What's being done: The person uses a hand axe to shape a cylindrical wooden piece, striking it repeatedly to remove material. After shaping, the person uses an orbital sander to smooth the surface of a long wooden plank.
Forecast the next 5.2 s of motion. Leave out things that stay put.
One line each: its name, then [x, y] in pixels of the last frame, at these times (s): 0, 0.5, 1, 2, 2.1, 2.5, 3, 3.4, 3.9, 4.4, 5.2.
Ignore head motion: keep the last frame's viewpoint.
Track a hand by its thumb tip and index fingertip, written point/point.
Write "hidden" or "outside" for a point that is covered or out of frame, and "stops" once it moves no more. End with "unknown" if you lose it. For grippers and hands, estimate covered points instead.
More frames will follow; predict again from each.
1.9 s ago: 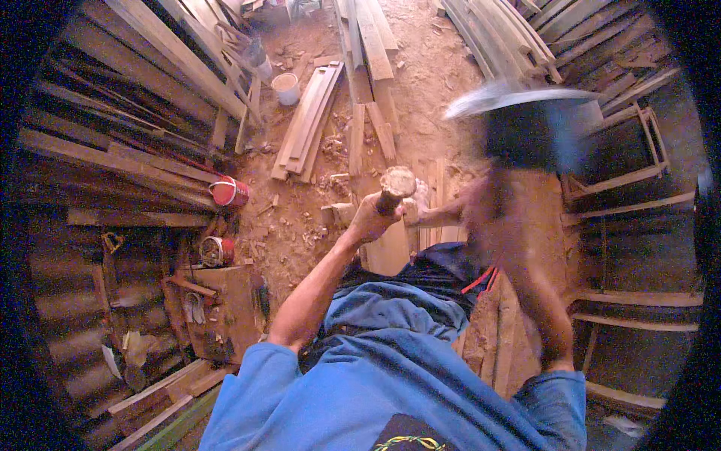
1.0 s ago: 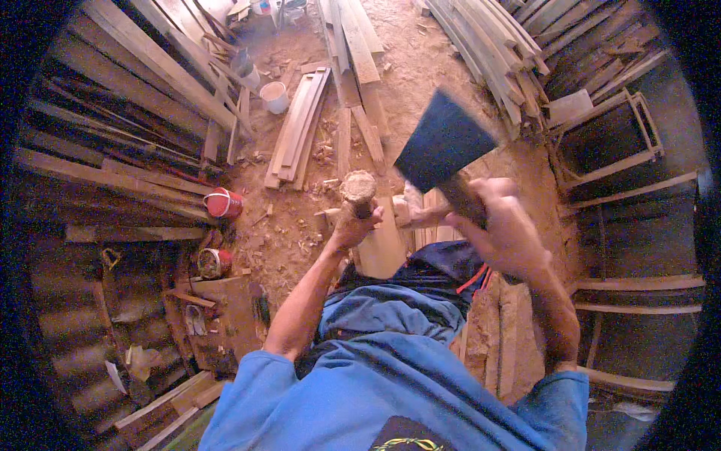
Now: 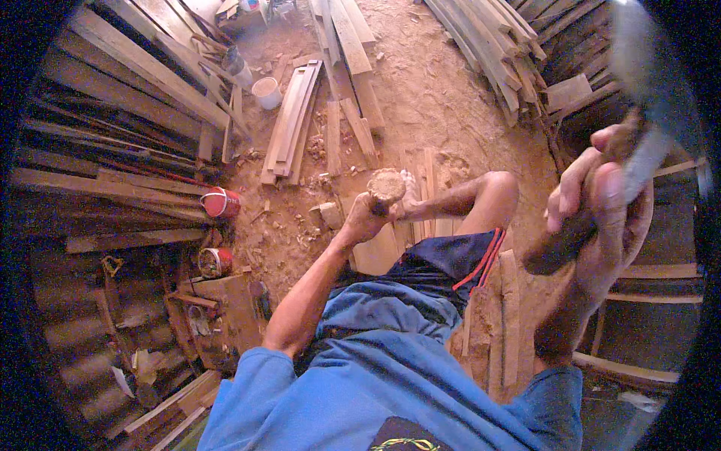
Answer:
hand axe with wooden handle: [625, 141] [523, 166] [556, 177] [647, 229] [660, 217] [463, 194] [434, 197] [483, 203] [587, 169] [502, 168] [381, 191]
chisel with cylindrical wooden handle: [380, 203] [385, 182] [356, 163] [378, 190] [379, 190] [359, 190] [355, 190] [363, 190] [348, 190] [347, 190] [353, 188]
left hand: [398, 211]/[399, 201] [401, 194]/[394, 193] [381, 178]/[363, 167] [393, 195]/[390, 186] [393, 196]/[390, 186] [378, 196]/[374, 188] [375, 191]/[370, 185] [376, 196]/[371, 192] [366, 193]/[365, 185] [365, 193]/[362, 186] [367, 197]/[363, 190]
right hand: [590, 180]/[580, 153] [502, 203]/[513, 185] [525, 206]/[532, 188] [624, 272]/[629, 202] [601, 261]/[594, 191] [459, 230]/[472, 204] [436, 227]/[448, 207] [412, 208]/[429, 192] [461, 206]/[472, 185] [451, 210]/[465, 193] [378, 219]/[390, 197]

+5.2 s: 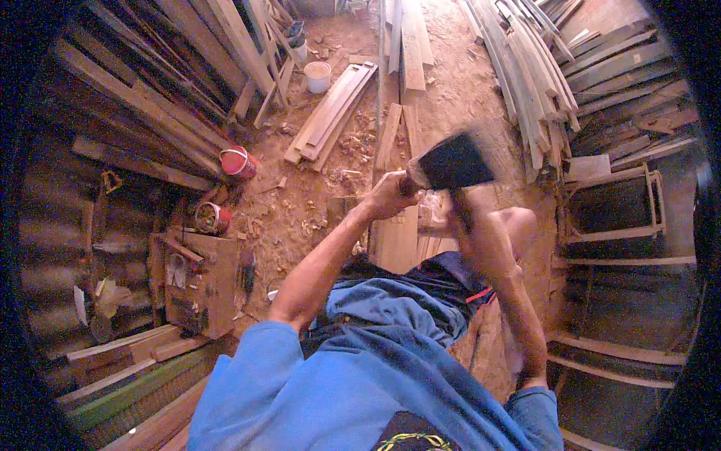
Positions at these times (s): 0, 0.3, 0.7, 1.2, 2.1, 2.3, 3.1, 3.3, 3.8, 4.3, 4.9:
hand axe with wooden handle: [458, 192] [494, 247] [489, 278] [493, 230] [502, 276] [502, 276] [519, 258] [573, 268] [531, 261] [560, 267] [524, 242]
chisel with cylindrical wooden handle: [408, 186] [394, 188] [357, 154] [440, 159] [466, 232] [466, 232] [457, 233] [457, 234] [459, 235] [468, 234] [465, 230]
left hand: [419, 198]/[416, 191] [412, 194]/[408, 190] [367, 167]/[357, 160] [444, 167]/[436, 156] [471, 237]/[468, 228] [469, 235]/[464, 229] [460, 240]/[455, 231] [460, 239]/[456, 231] [463, 241]/[462, 230] [469, 239]/[467, 230] [468, 236]/[463, 226]
right hand: [450, 214]/[463, 199] [477, 269]/[483, 264] [471, 289]/[477, 289] [480, 239]/[482, 246] [491, 280]/[487, 284] [492, 280]/[486, 287] [509, 265]/[510, 267] [562, 264]/[558, 267] [520, 265]/[520, 267] [545, 271]/[546, 271] [513, 249]/[515, 251]

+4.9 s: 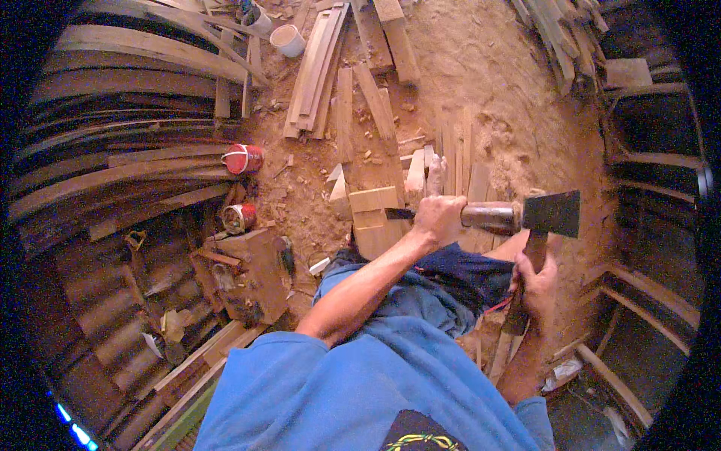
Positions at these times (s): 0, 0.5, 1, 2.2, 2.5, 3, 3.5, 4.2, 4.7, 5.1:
hand axe with wooden handle: [537, 239] [543, 231] [542, 235] [533, 242] [576, 246] [550, 245] [552, 246] [584, 264] [571, 246] [552, 237]
chisel with cylindrical wooden handle: [462, 215] [459, 213] [459, 214] [459, 218] [455, 221] [448, 219] [448, 221] [457, 219] [449, 217] [448, 218]
left hand: [466, 224]/[459, 211] [464, 219]/[458, 208] [463, 224]/[459, 211] [465, 227]/[460, 210] [459, 224]/[459, 209] [454, 221]/[452, 212] [452, 224]/[452, 214] [463, 224]/[461, 211] [452, 220]/[449, 212] [451, 222]/[448, 210]
right hand: [519, 251]/[525, 251] [531, 245]/[535, 244] [527, 244]/[529, 243] [524, 245]/[528, 247] [564, 257]/[563, 260] [535, 259]/[539, 259] [532, 255]/[535, 257] [569, 266]/[568, 270] [554, 250]/[555, 256] [532, 245]/[537, 247]

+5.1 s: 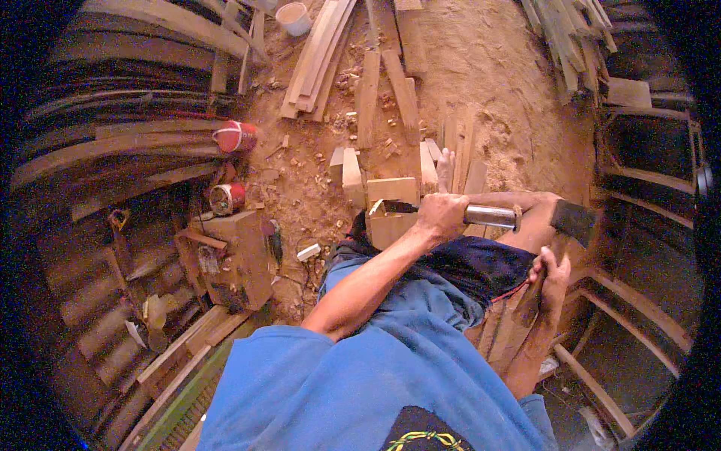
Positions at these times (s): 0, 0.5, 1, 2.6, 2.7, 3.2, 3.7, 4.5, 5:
hand axe with wooden handle: [560, 240] [574, 254] [568, 249] [543, 254] [548, 252] [548, 244] [525, 237] stops
right hand: [542, 245]/[545, 248] [559, 258]/[559, 262] [553, 256]/[552, 259] [522, 261]/[525, 260] [529, 260]/[532, 261] [529, 245]/[531, 246] [510, 244]/[513, 245] [524, 243]/[526, 247] [511, 245]/[516, 242]

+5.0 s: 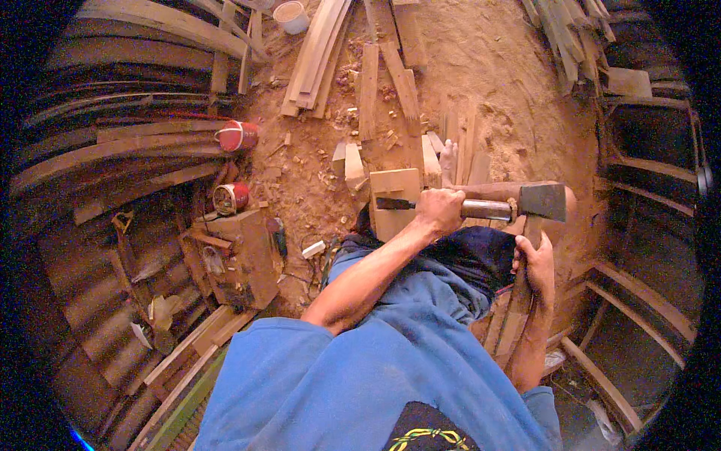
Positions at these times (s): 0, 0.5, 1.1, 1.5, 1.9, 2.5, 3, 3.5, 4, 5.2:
hand axe with wooden handle: [533, 225] [537, 229] [524, 251] [523, 253] [521, 253] [529, 263] [569, 254] [534, 228] [523, 228] [564, 259]
chisel with cylindrical wooden handle: [457, 207] [461, 204] [384, 161] [327, 150] [468, 213] [480, 211] [477, 208] [467, 207] [456, 209] [502, 219]
left hand: [466, 214]/[458, 201] [461, 208]/[459, 202] [395, 178]/[376, 161] [351, 151]/[331, 149] [473, 221]/[472, 201] [484, 216]/[481, 205] [482, 215]/[479, 202] [477, 211]/[472, 200] [465, 216]/[463, 204] [505, 223]/[507, 210]
right hand: [516, 235]/[522, 232] [518, 235]/[524, 232] [508, 263]/[510, 261] [505, 261]/[506, 261] [503, 264]/[504, 260] [513, 271]/[514, 266] [545, 252]/[547, 247] [527, 237]/[530, 235] [510, 244]/[518, 235] [546, 262]/[548, 260]

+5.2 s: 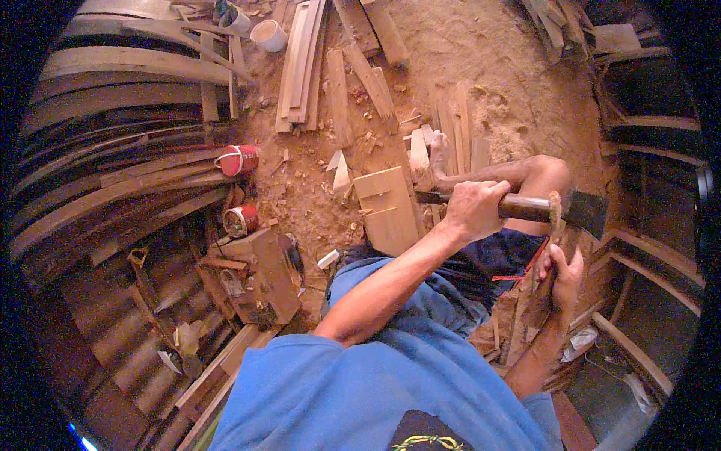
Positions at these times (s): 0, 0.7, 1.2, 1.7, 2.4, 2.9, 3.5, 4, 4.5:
hand axe with wooden handle: [570, 237] [564, 243] [529, 239] [531, 238] [568, 263] [548, 266] [534, 298] [565, 350] [503, 294]
chisel with cylindrical wooden handle: [496, 204] [477, 184] [361, 172] [379, 183] [409, 190] [376, 152] [382, 183] [393, 190] [385, 197]
left hand: [500, 208]/[499, 194] [485, 192]/[478, 165] [395, 169]/[384, 173] [407, 186]/[400, 186] [426, 197]/[426, 192] [401, 168]/[386, 147] [411, 187]/[403, 179] [418, 195]/[413, 179] [409, 202]/[407, 185]
right hand: [550, 243]/[554, 241] [542, 250]/[545, 248] [511, 248]/[513, 251] [511, 248]/[513, 251] [496, 287]/[521, 265] [514, 295]/[531, 279] [504, 325]/[525, 305] [485, 366]/[514, 335] [441, 330]/[472, 288]

